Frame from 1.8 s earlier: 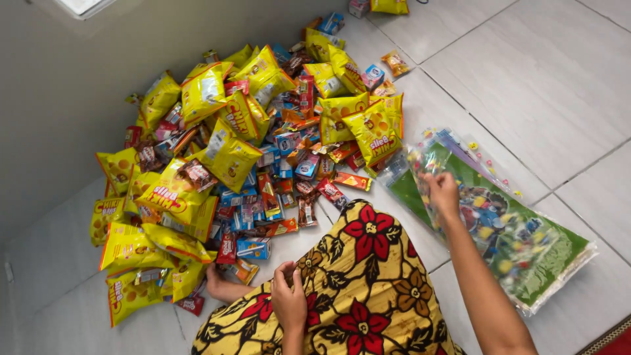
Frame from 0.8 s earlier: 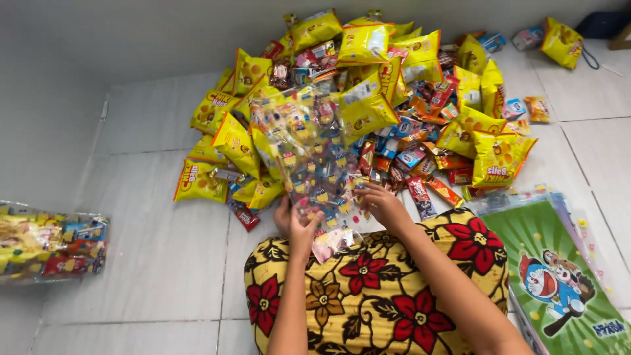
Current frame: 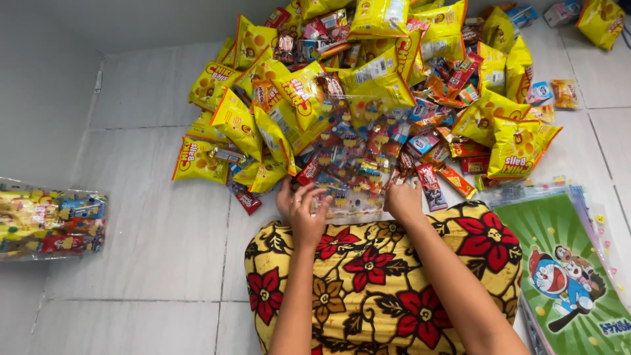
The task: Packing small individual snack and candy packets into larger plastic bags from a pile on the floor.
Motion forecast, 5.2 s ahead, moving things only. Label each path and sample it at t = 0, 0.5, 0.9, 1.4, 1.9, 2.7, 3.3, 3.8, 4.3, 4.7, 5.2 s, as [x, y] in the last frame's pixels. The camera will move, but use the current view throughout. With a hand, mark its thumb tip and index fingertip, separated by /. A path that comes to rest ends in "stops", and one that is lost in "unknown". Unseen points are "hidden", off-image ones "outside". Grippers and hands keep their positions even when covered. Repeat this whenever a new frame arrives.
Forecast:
small pink, white and blue milk carton: [424, 143] [424, 143] [424, 143] [427, 139] [421, 146] [354, 194] [371, 205] [377, 205] stops
small brown snack packet: [399, 187] [399, 187] [399, 187] [399, 187] [399, 187] [399, 187] [399, 187] [399, 187] [398, 190] [408, 177] [387, 177]
left hand: [330, 198]/[324, 191] [335, 202]/[336, 212] [334, 206]/[339, 197] [341, 209]/[346, 195] [339, 210]/[343, 193] [330, 213]/[340, 195] [328, 216]/[338, 199] [329, 218]/[343, 205] [331, 216]/[343, 201] stops
right hand: [385, 200]/[389, 193] [388, 202]/[389, 202] [415, 177]/[416, 158] [408, 160]/[415, 140] [408, 159]/[419, 145] [363, 202]/[364, 184] [380, 206]/[374, 198] [395, 182]/[388, 176] [395, 184]/[397, 175] [405, 177]/[408, 176] [381, 183]/[393, 168]

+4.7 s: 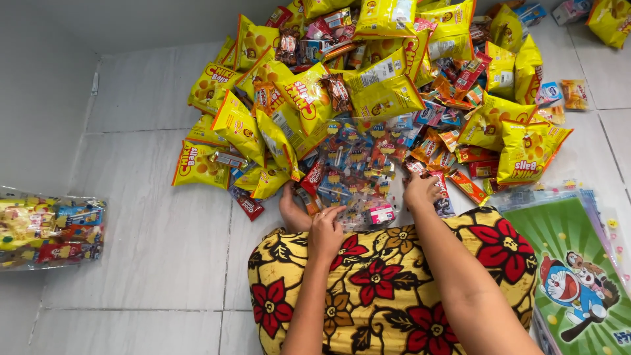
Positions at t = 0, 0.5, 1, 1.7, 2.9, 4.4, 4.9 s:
small brown snack packet: [411, 181] [391, 184] [359, 210] [360, 222] stops
red and silver snack packet: [442, 194] [442, 194] [442, 194] hidden [404, 182] [358, 197] [358, 197]
right hand: [409, 181]/[411, 180] [385, 191]/[397, 175] [355, 217]/[354, 207] [430, 181]/[452, 172] [389, 194]/[393, 183] [404, 160]/[411, 155] [402, 161]/[404, 167]

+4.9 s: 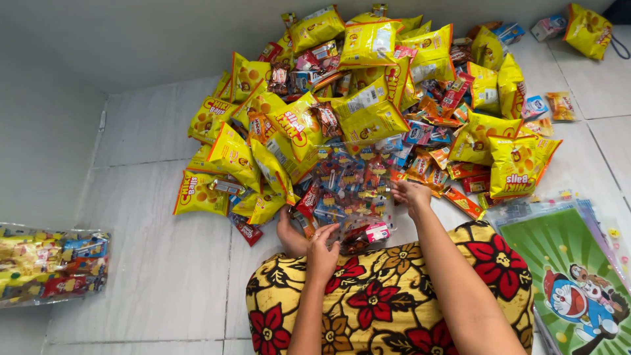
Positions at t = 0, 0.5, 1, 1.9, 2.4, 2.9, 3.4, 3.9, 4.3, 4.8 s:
long orange wafer packet: [399, 180] [451, 169] [350, 227] stops
tiny pink candy: hidden hidden hidden hidden hidden [372, 176] [422, 161] [362, 220] hidden hidden
left hand: [337, 245]/[339, 225] [338, 244]/[338, 225] [333, 244]/[338, 224] [328, 235]/[330, 221] [325, 232]/[328, 221] [325, 232]/[327, 222] [323, 234]/[326, 222] [331, 230]/[334, 223] stops
right hand: [398, 179]/[401, 184] [476, 190]/[480, 187] [355, 226]/[351, 226] [403, 181]/[389, 167] [375, 185]/[376, 182] [370, 184]/[373, 179] [421, 161]/[428, 163] [362, 218]/[360, 214] [368, 220]/[370, 218] [361, 211]/[364, 212]

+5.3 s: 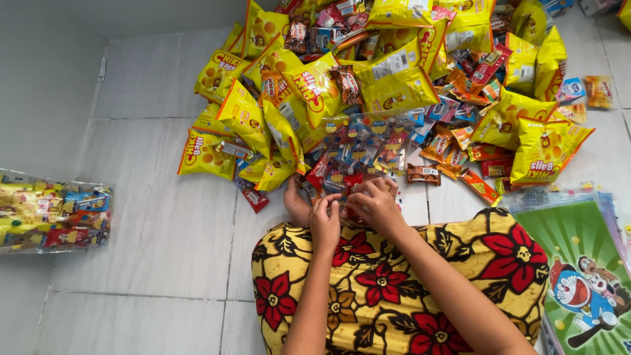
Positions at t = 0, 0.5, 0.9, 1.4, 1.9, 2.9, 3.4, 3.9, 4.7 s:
left hand: [336, 203]/[340, 196] [335, 202]/[339, 195] [334, 202]/[337, 195] [333, 202]/[337, 194] [331, 204]/[335, 197] [337, 210]/[333, 199] [339, 204]/[335, 201] [335, 202]/[333, 204] [319, 201]/[320, 204]
right hand: [348, 205]/[350, 202] [413, 153]/[410, 146] [427, 155]/[425, 144] [422, 155]/[430, 154] [422, 168]/[428, 165] [409, 198]/[402, 191] [402, 203]/[398, 197] [400, 198]/[397, 191] [408, 185]/[409, 182]

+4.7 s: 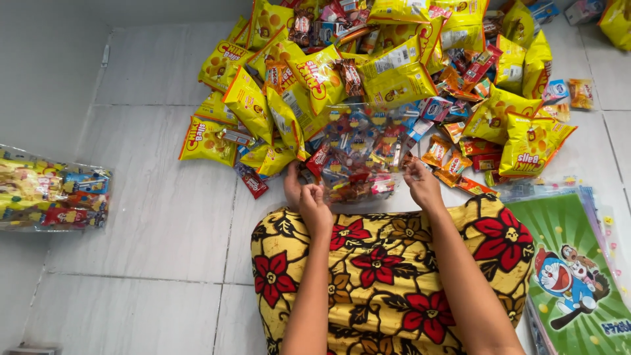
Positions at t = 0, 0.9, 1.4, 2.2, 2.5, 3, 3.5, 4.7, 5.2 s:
clear cupcake-print plastic bag: [363, 154] [388, 175] [406, 174] [388, 164] [382, 157] [346, 122] [341, 122] [385, 124] [383, 128]
small pink, white and blue milk carton: [383, 184] [408, 197] hidden hidden hidden [380, 194] [376, 197] [388, 197] [389, 203]
left hand: [319, 188]/[320, 191] [318, 152]/[320, 160] [320, 145]/[326, 151] [373, 215]/[352, 189] [365, 202]/[355, 190] [361, 174]/[339, 173] [336, 173]/[333, 168] [332, 166]/[329, 159] [356, 183]/[356, 173]
right hand: [405, 177]/[406, 173] [469, 130]/[462, 139] [515, 119]/[508, 130] [405, 211]/[414, 198] [384, 207]/[399, 188] [379, 197]/[383, 179] [384, 194]/[387, 172] [387, 173]/[388, 171] [384, 178]/[388, 177]

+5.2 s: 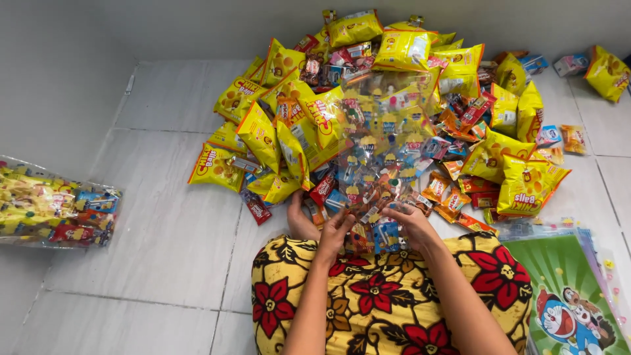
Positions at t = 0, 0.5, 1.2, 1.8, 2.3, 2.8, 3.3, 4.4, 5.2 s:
clear cupcake-print plastic bag: [383, 163] [398, 154] [386, 157] [390, 161] [371, 165] [359, 155] [372, 152] [385, 162] [381, 169]
small pink, white and blue milk carton: [386, 235] [391, 229] [377, 229] [388, 233] [383, 237] [375, 219] [381, 234] [392, 238] [393, 236]
left hand: [356, 213]/[356, 204] [347, 210]/[350, 204] [360, 236]/[349, 229] [343, 209]/[342, 210] [354, 215]/[354, 209] [345, 200]/[313, 186] [355, 213]/[344, 196] [355, 202]/[352, 201] [370, 224]/[355, 204]
right hand: [382, 210]/[386, 209] [391, 202]/[393, 202] [388, 196]/[383, 200] [403, 193]/[396, 199] [401, 195]/[385, 197] [390, 225]/[376, 218] [387, 234]/[375, 214] [386, 216]/[405, 220] [393, 206]/[389, 204]

